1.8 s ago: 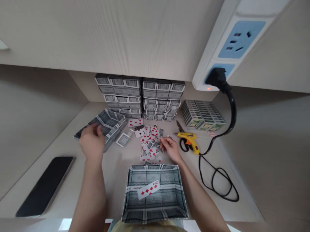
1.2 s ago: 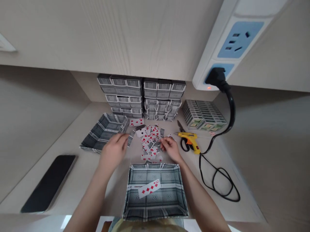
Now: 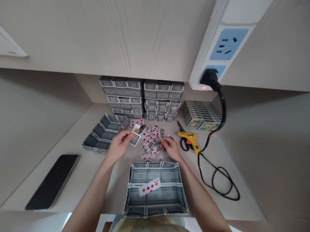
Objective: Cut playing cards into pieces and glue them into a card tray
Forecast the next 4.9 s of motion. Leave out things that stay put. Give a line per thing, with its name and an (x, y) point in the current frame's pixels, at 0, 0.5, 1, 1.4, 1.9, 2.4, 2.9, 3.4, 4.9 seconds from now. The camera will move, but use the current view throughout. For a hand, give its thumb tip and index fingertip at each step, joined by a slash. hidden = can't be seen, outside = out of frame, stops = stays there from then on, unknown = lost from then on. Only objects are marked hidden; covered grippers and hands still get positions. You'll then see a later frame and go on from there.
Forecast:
yellow hot glue gun: (190, 138) (190, 138) (190, 138) (190, 138) (190, 138) (190, 137) (190, 131) (178, 134) (174, 135)
cut spade playing card: hidden hidden hidden hidden (142, 131) (142, 131) (149, 133) (155, 140) (154, 139)
right hand: (161, 139)/(160, 144) (162, 139)/(160, 143) (166, 139)/(166, 136) (165, 140)/(166, 146) (181, 135)/(180, 137) (183, 141)/(195, 139) (186, 136)/(193, 134) (174, 139)/(181, 140) (175, 141)/(177, 141)

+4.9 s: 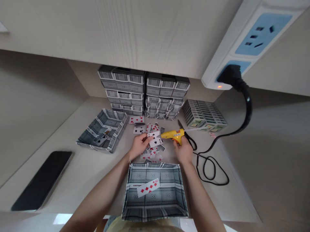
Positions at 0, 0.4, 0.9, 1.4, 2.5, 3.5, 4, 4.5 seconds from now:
yellow hot glue gun: (175, 135) (176, 135) (178, 135) (191, 134) (191, 139) stops
small face-card scrap: (171, 137) (171, 137) (171, 137) (171, 137) (170, 139) (161, 141) stops
left hand: (153, 138)/(149, 143) (152, 137)/(148, 143) (151, 137)/(148, 142) (149, 135)/(146, 139) (149, 135)/(147, 139) (151, 137)/(153, 137) stops
right hand: (175, 141)/(177, 141) (177, 141)/(178, 141) (178, 141)/(179, 140) (188, 138)/(194, 138) (171, 142)/(173, 142) (162, 146)/(162, 148) (163, 143)/(163, 145) (164, 143)/(165, 147)

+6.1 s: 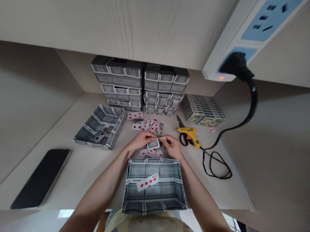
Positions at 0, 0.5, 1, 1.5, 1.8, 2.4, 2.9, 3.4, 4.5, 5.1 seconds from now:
yellow hot glue gun: (190, 134) (190, 134) (190, 134) (190, 134) (190, 134) (190, 134) (188, 131) (188, 133) (174, 135) (174, 137)
cut spade playing card: (153, 144) (154, 146) (152, 141) (139, 131) (89, 120) hidden hidden hidden hidden hidden
small face-card scrap: (158, 139) (158, 139) (158, 133) (143, 122) (90, 106) hidden hidden hidden hidden hidden
cut black-suit playing card: hidden hidden hidden hidden hidden hidden hidden (142, 122) (154, 133) (154, 135)
left hand: (156, 140)/(157, 140) (157, 140)/(155, 143) (154, 135)/(151, 138) (136, 127)/(135, 130) (87, 119)/(87, 119) (125, 124)/(128, 122) (139, 124)/(140, 124) (146, 124)/(143, 123) (152, 131)/(151, 133) (152, 132)/(150, 134)
right hand: (161, 139)/(160, 142) (161, 139)/(160, 143) (165, 136)/(161, 139) (166, 136)/(162, 141) (163, 138)/(161, 141) (163, 138)/(164, 148) (182, 132)/(191, 129) (187, 135)/(193, 135) (168, 140)/(168, 139) (170, 142)/(169, 139)

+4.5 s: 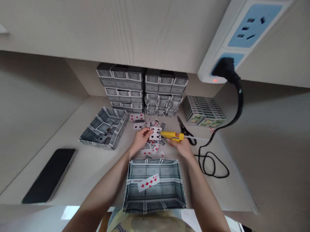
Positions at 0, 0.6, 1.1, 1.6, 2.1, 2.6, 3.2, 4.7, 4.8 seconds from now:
yellow hot glue gun: (175, 136) (175, 137) (176, 137) (178, 136) (186, 131) (188, 133) stops
cut black-suit playing card: (155, 133) (155, 135) (155, 134) (154, 133) (152, 132) (150, 129) (152, 130) (154, 134) (154, 134)
left hand: (153, 132)/(152, 134) (153, 132)/(151, 135) (152, 131)/(150, 134) (151, 130)/(149, 133) (150, 129)/(148, 131) (146, 127)/(145, 129) (149, 129)/(148, 131) (151, 131)/(150, 132) (151, 131)/(150, 132)
right hand: (168, 140)/(169, 139) (171, 142)/(169, 139) (173, 142)/(172, 141) (174, 141)/(174, 140) (181, 138)/(182, 136) (190, 135)/(191, 138) (158, 148)/(158, 141) (165, 138)/(165, 139) (166, 139)/(167, 140)

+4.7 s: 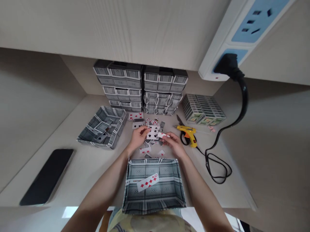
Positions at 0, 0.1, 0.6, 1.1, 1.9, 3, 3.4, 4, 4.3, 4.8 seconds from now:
cut black-suit playing card: (153, 133) (153, 133) (153, 133) (154, 135) (154, 138) (155, 140) (155, 143) (154, 144) (153, 141) (145, 131)
small red-suit card scrap: (162, 135) (163, 136) (161, 137) (161, 140) (159, 136) (159, 135) (159, 138) (158, 137) (158, 133) (147, 122)
left hand: (150, 130)/(150, 131) (150, 130)/(150, 131) (151, 130)/(150, 132) (151, 132)/(151, 133) (153, 133)/(151, 135) (155, 137)/(156, 138) (158, 141)/(158, 140) (158, 141)/(156, 143) (156, 137)/(152, 140) (144, 126)/(141, 130)
right hand: (165, 138)/(165, 138) (166, 138)/(167, 139) (163, 138)/(163, 140) (162, 139)/(163, 140) (164, 137)/(164, 136) (163, 138)/(162, 138) (163, 139)/(161, 139) (160, 139)/(158, 139) (168, 134)/(163, 135) (165, 136)/(163, 140)

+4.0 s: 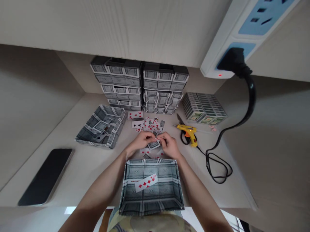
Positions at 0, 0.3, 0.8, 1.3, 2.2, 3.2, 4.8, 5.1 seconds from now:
yellow hot glue gun: (189, 131) (189, 131) (189, 131) (189, 131) (189, 130) (191, 127) (177, 131) (178, 131)
cut black-suit playing card: (154, 144) (153, 141) (144, 131) (112, 115) hidden hidden hidden hidden
small red-suit card scrap: (157, 137) (158, 132) (147, 121) (109, 102) hidden hidden hidden hidden
cut black-pip playing card: hidden hidden hidden hidden hidden (148, 122) (155, 131) (155, 131)
left hand: (157, 141)/(156, 142) (155, 136)/(152, 139) (143, 126)/(141, 130) (109, 112)/(109, 115) (136, 121)/(137, 120) (150, 126)/(149, 116) (153, 130)/(151, 137) (153, 129)/(150, 137)
right hand: (160, 139)/(157, 138) (167, 134)/(163, 134) (165, 135)/(163, 140) (167, 135)/(165, 139) (189, 130)/(195, 134) (186, 131)/(191, 130) (175, 135)/(182, 131) (176, 135)/(182, 131)

